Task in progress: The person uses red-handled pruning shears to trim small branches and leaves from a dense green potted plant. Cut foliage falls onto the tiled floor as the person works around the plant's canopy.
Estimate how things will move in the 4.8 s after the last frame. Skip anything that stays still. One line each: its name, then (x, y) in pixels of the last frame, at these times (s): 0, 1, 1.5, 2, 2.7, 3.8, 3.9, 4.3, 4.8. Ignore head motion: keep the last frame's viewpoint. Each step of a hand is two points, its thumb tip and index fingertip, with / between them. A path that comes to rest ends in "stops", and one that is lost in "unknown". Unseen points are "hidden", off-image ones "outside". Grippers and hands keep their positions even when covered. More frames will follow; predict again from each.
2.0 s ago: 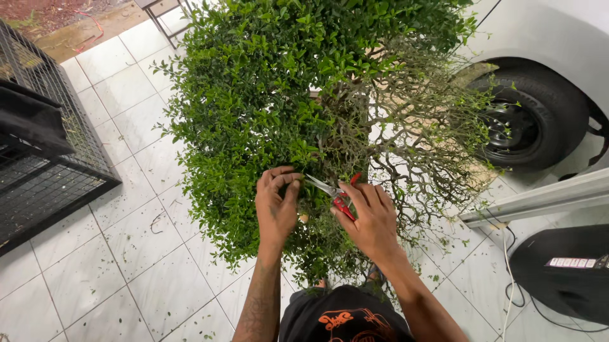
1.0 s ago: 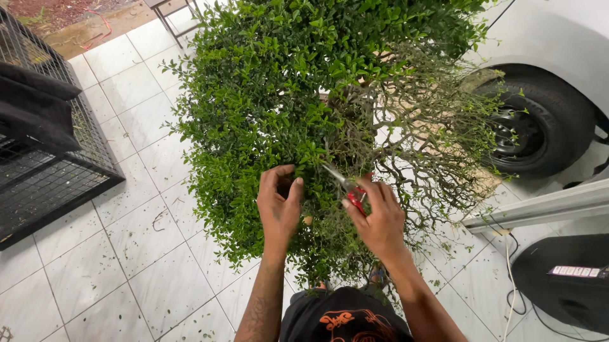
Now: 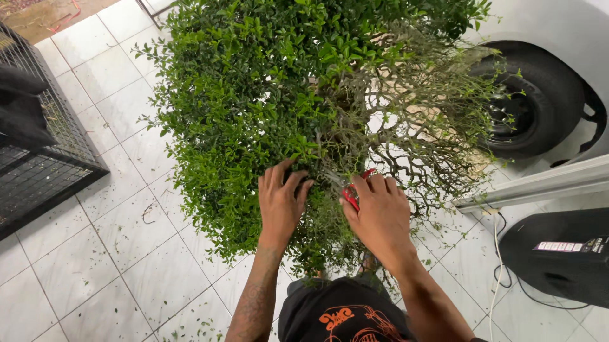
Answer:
red-handled pruning shears: (349, 188) (349, 188) (344, 185) (345, 184) (344, 184) (343, 182) (339, 182) (335, 179) (335, 178)
right hand: (344, 200)/(353, 183) (346, 199)/(355, 181) (340, 197)/(349, 182) (341, 195)/(350, 179) (341, 195)/(352, 181) (338, 192)/(349, 177) (336, 193)/(345, 175) (328, 188)/(335, 170) (331, 188)/(345, 169)

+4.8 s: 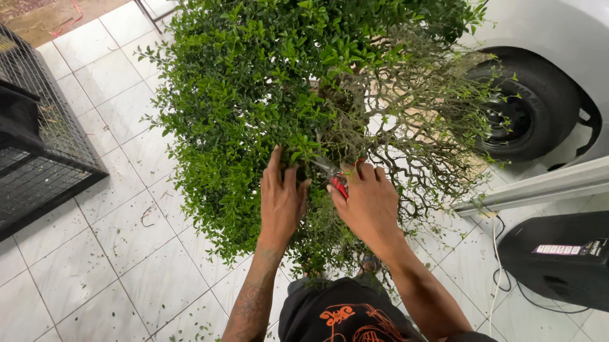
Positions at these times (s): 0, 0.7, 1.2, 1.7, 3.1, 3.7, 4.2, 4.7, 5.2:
left hand: (308, 177)/(296, 170) (307, 180)/(296, 176) (306, 181)/(296, 179) (306, 181)/(297, 179) (305, 180)/(295, 178) (304, 181)/(295, 180) (304, 183)/(296, 184) (305, 184)/(298, 183) (306, 182)/(295, 169)
right hand: (332, 187)/(345, 169) (328, 191)/(340, 173) (322, 189)/(332, 169) (331, 190)/(345, 174) (325, 189)/(332, 167) (327, 192)/(334, 174) (328, 189)/(335, 172) (329, 190)/(339, 174) (342, 188)/(355, 174)

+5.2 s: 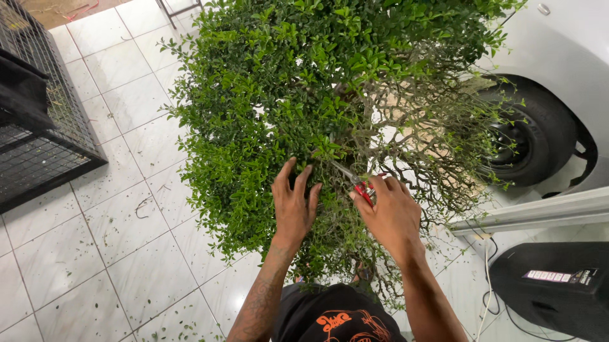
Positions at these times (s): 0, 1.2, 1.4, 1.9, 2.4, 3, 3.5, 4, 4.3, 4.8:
red-handled pruning shears: (360, 185) (358, 183) (366, 181) (365, 205) stops
left hand: (320, 184)/(310, 170) (325, 190)/(325, 190) (322, 188)/(319, 186) (320, 187)/(321, 171) (319, 186)/(318, 184) (327, 192)/(324, 193) stops
right hand: (355, 192)/(369, 180) (356, 192)/(370, 188) (361, 194)/(373, 178) (363, 217)/(370, 199) (356, 213)/(367, 196) (353, 210)/(365, 192) (358, 215)/(368, 196) (357, 210)/(367, 193) stops

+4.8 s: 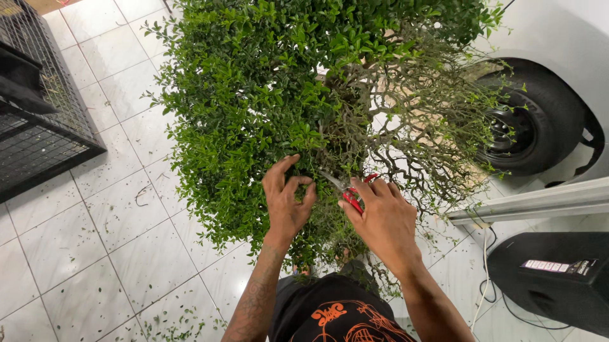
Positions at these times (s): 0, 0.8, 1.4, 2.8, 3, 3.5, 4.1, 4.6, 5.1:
red-handled pruning shears: (348, 192) (348, 193) (346, 193) (344, 190) (344, 191) (341, 194) (340, 195) (336, 193) (336, 201)
left hand: (311, 181)/(309, 182) (310, 183)/(309, 183) (309, 183)/(309, 182) (305, 181)/(305, 181) (300, 184)/(301, 179) (299, 184)/(300, 181) (296, 186)/(292, 182) stops
right hand: (342, 200)/(353, 182) (345, 202)/(353, 185) (341, 202)/(351, 185) (338, 202)/(347, 184) (340, 204)/(349, 184) (336, 204)/(344, 186) (334, 206)/(343, 186) (330, 205)/(339, 184) (330, 210)/(337, 191)

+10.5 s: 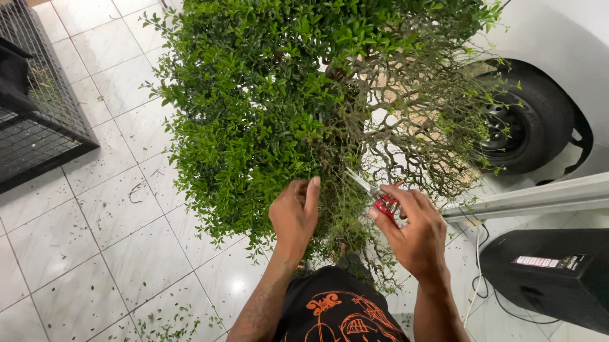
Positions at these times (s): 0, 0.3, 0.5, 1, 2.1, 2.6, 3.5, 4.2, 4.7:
red-handled pruning shears: (379, 197) (367, 215) (369, 211) (379, 202) (371, 210) (376, 204) (356, 174) stops
left hand: (318, 178)/(311, 189) (313, 182)/(312, 186) (310, 186)/(310, 188) (314, 167)/(311, 156) (312, 164)/(310, 161) (307, 173)/(304, 170) (313, 163)/(310, 161) (321, 178)/(321, 177) (324, 179)/(325, 180)
right hand: (372, 208)/(383, 185) (362, 229)/(371, 206) (362, 227)/(375, 205) (373, 217)/(386, 196) (366, 223)/(376, 200) (371, 215)/(382, 195) (354, 185)/(361, 168) (352, 179)/(355, 164) (354, 179)/(356, 164)

